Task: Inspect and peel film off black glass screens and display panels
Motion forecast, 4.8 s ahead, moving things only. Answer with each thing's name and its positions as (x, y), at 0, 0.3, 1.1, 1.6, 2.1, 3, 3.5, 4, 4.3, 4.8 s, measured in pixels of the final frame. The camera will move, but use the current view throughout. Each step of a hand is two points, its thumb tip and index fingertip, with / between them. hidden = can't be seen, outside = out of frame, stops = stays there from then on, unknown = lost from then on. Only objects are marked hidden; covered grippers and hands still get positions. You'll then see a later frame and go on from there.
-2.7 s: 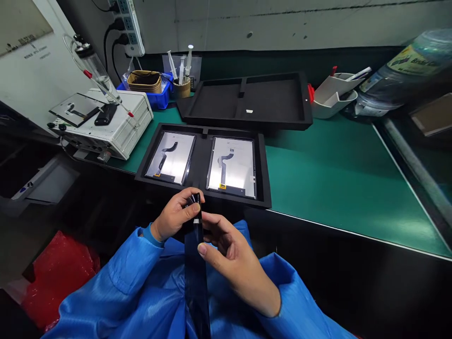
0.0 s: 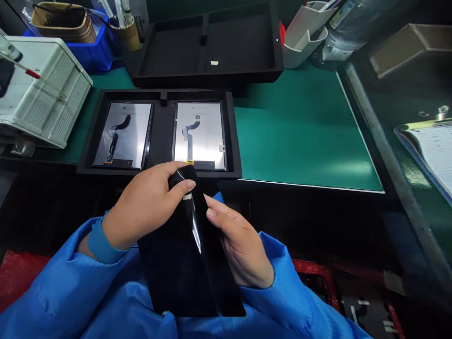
black glass display panel with silver back: (188, 252) (188, 252) (189, 254) (189, 259) (189, 262) (187, 270) (187, 271) stops
left hand: (191, 179)/(190, 167) (192, 179)/(188, 168) (193, 182)/(188, 170) (193, 186)/(189, 172) (193, 190)/(191, 174) (193, 192)/(189, 176) (192, 194)/(189, 177) (191, 196)/(188, 180) stops
right hand: (205, 207)/(193, 191) (202, 206)/(192, 190) (202, 209)/(188, 194) (202, 201)/(192, 205) (200, 205)/(197, 212) (199, 210)/(197, 217) (199, 212)/(198, 218) stops

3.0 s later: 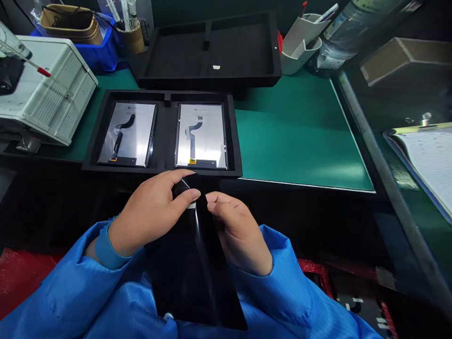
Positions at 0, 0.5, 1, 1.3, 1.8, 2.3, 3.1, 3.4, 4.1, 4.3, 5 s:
right hand: (204, 203)/(202, 210) (205, 205)/(203, 212) (204, 205)/(204, 213) (205, 206)/(204, 214) (203, 207)/(203, 214) (204, 207)/(199, 213) (203, 207)/(203, 215) (202, 212)/(197, 215) (207, 191)/(194, 211) (204, 199)/(198, 215) (201, 221)/(190, 212)

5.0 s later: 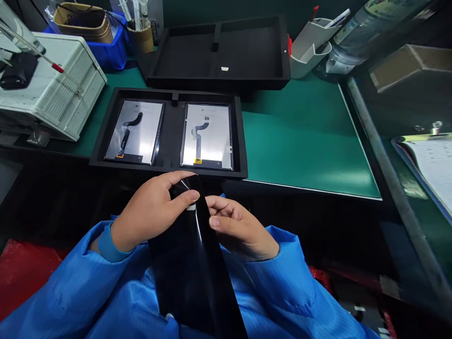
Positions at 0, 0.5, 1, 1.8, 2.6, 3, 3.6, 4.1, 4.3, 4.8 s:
black glass display panel with silver back: (194, 264) (192, 263) (191, 267) (190, 268) (192, 288) (188, 286) (188, 283) (187, 285) (185, 286) (183, 287)
left hand: (199, 190)/(196, 176) (202, 191)/(201, 176) (203, 193)/(205, 178) (200, 183)/(197, 172) (218, 207)/(209, 187) (216, 201)/(206, 191) (217, 199)/(206, 192) (217, 196)/(205, 193) (211, 195)/(206, 192) (217, 216)/(204, 190)
right hand: (209, 219)/(197, 210) (212, 231)/(197, 206) (211, 240)/(200, 207) (209, 245)/(188, 227) (199, 305)/(181, 255) (191, 302)/(177, 250) (191, 304)/(177, 249) (191, 302)/(175, 249) (192, 300)/(175, 252) (192, 300)/(173, 267)

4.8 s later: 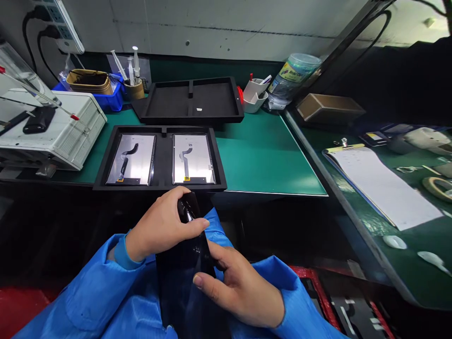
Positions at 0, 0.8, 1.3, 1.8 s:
left hand: (205, 217)/(194, 200) (198, 202)/(196, 205) stops
right hand: (193, 281)/(177, 257) (194, 288)/(177, 253) (202, 270)/(183, 257) (186, 292)/(183, 242)

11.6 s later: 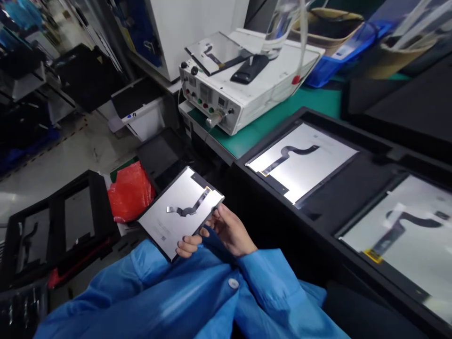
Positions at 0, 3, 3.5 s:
black glass display panel with silver back: (182, 213) (59, 224) hidden
black foam tray: (165, 158) (28, 252) hidden
left hand: (194, 221)/(205, 229) (49, 248)/(58, 245) unknown

